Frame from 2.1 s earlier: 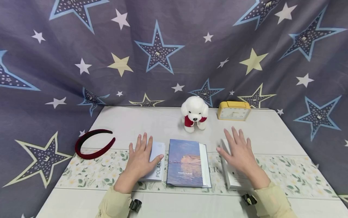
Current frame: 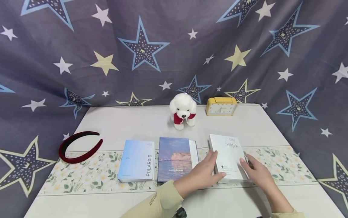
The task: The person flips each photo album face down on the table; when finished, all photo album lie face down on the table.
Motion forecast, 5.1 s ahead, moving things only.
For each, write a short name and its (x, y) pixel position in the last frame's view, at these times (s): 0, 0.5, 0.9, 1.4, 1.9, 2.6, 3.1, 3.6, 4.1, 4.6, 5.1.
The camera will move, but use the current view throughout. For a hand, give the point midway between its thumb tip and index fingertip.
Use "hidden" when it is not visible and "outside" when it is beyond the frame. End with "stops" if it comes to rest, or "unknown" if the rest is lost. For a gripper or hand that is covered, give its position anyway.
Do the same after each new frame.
white photo album: (228, 157) (228, 157) (228, 157) (230, 157) (229, 157) (227, 151) (217, 150) (216, 151) (221, 151) (225, 152) (227, 154)
left hand: (217, 160) (218, 161) (219, 161) (217, 161) (215, 161) (219, 154) (213, 148) (200, 149) (203, 154) (209, 159) (214, 165)
right hand: (240, 156) (240, 156) (241, 156) (245, 157) (242, 157) (229, 149) (217, 159) (220, 159) (230, 158) (234, 157) (236, 161)

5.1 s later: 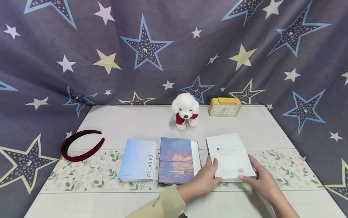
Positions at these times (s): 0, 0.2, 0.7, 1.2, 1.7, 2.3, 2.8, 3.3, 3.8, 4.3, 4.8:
purple seascape photo album: (178, 160) (178, 160) (178, 160) (178, 160) (178, 160) (179, 160) (183, 157) (183, 156) stops
left hand: (216, 167) (215, 169) (206, 166) (179, 165) (174, 167) (174, 166) (179, 163) (180, 152) (177, 151) (168, 152) (164, 155)
right hand: (239, 164) (239, 165) (227, 159) (192, 168) (197, 159) (199, 156) (196, 155) (190, 153) (182, 155) (180, 161) (188, 160)

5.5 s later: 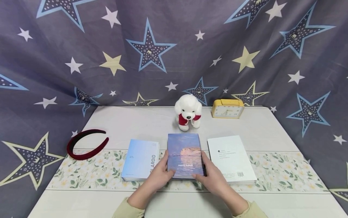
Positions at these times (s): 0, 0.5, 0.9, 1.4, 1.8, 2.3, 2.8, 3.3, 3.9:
left hand: (168, 158) (170, 164) (154, 160) (137, 158) (135, 157) (134, 155) (141, 152) (136, 149) (128, 153)
right hand: (194, 161) (182, 159) (160, 168) (152, 171) (155, 166) (155, 165) (151, 161) (147, 166) (151, 165)

